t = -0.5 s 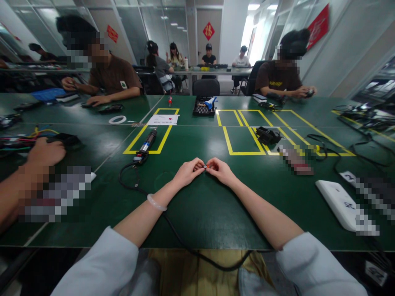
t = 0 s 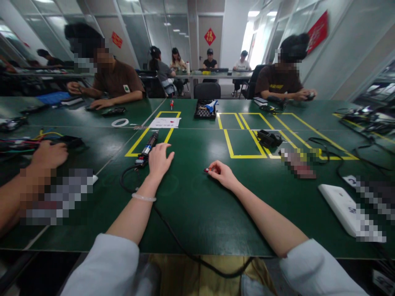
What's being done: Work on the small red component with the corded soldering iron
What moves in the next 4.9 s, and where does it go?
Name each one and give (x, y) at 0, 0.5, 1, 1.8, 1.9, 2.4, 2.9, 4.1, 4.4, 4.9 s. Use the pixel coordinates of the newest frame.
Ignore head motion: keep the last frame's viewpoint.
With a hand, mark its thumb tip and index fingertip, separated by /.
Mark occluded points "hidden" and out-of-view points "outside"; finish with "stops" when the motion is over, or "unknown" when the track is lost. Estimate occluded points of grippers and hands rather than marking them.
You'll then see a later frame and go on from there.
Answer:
black and blue corded soldering iron: (148, 149) (150, 147) (192, 152) (210, 160) (210, 160) (212, 158) (173, 149) (153, 150) stops
left hand: (174, 154)/(171, 147) (153, 161)/(147, 155) (190, 169)/(187, 156) (206, 180)/(206, 163) (206, 180)/(206, 162) (207, 175)/(205, 160) (172, 161)/(166, 152) (204, 174)/(207, 170) (206, 176)/(209, 165) (206, 176)/(210, 163)
right hand: (208, 173)/(210, 170) (208, 173)/(209, 169) (207, 174)/(209, 171) (206, 177)/(206, 177) (206, 177)/(206, 177) (210, 172)/(207, 173) stops

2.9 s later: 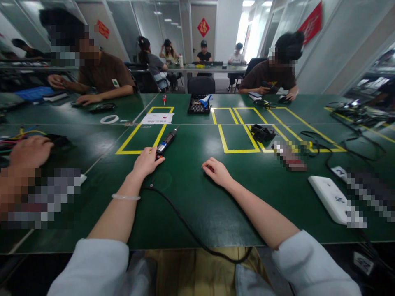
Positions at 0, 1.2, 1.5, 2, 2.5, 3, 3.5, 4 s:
black and blue corded soldering iron: (164, 146) (140, 146) stops
left hand: (164, 158)/(158, 148) (197, 170)/(200, 166) (199, 172)/(202, 160) (199, 172)/(203, 159) (201, 174)/(203, 165) (199, 169)/(199, 167) (154, 155)/(146, 146) (149, 157)/(140, 153)

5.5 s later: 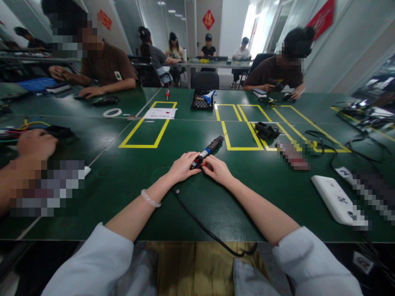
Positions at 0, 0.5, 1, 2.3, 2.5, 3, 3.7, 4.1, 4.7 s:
black and blue corded soldering iron: (206, 153) (207, 153) (207, 153) (143, 138) (141, 139) stops
small red component: hidden hidden hidden hidden hidden (153, 145) (202, 165) stops
left hand: (201, 170)/(202, 154) (200, 170)/(202, 155) (202, 170)/(203, 155) (148, 148)/(139, 143) (147, 148)/(139, 143) (159, 147)/(159, 145) (201, 169)/(205, 161) (201, 168)/(203, 163) (201, 169)/(202, 165)

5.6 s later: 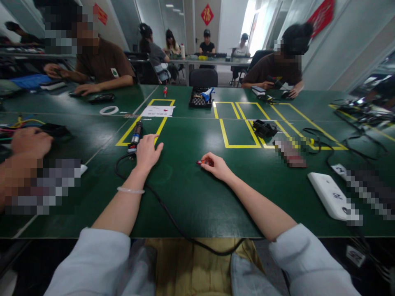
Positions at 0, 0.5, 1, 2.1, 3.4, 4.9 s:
black and blue corded soldering iron: (136, 139) (136, 138) (152, 139) (203, 150) (194, 144) (135, 138)
left hand: (162, 144)/(159, 137) (145, 149)/(134, 143) (159, 151)/(147, 143) (198, 169)/(199, 153) (189, 159)/(188, 146) (194, 160)/(194, 158)

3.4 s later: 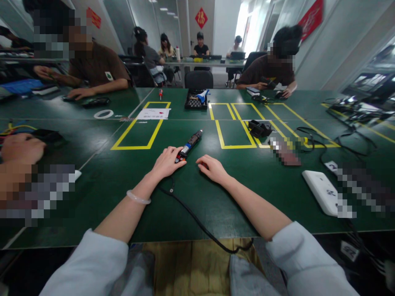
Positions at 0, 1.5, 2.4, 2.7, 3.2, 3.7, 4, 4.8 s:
black and blue corded soldering iron: (188, 146) (129, 142) (129, 142) (129, 142) (129, 142) (129, 142) (129, 142) (141, 142)
small red component: hidden (189, 160) (196, 165) stops
left hand: (185, 161)/(183, 148) (189, 162)/(190, 160) (195, 167)/(196, 163) (195, 166)/(195, 163) (195, 167)/(195, 165) (178, 154)/(179, 152) (141, 148)/(130, 142) (150, 154)/(141, 146)

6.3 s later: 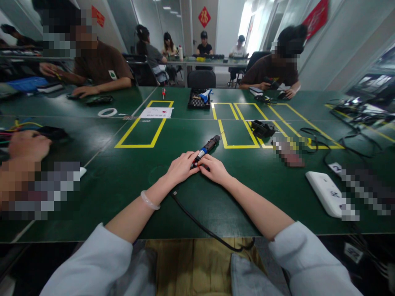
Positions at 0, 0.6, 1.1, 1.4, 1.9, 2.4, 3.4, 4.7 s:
black and blue corded soldering iron: (204, 151) (180, 143) (136, 139) stops
small red component: hidden hidden hidden hidden (167, 150) (198, 164) stops
left hand: (199, 169)/(201, 152) (179, 157)/(176, 143) (145, 149)/(131, 142) (142, 150)/(128, 143) (167, 147)/(168, 146) (198, 168)/(202, 154) (200, 167)/(200, 164) (146, 153)/(137, 148)

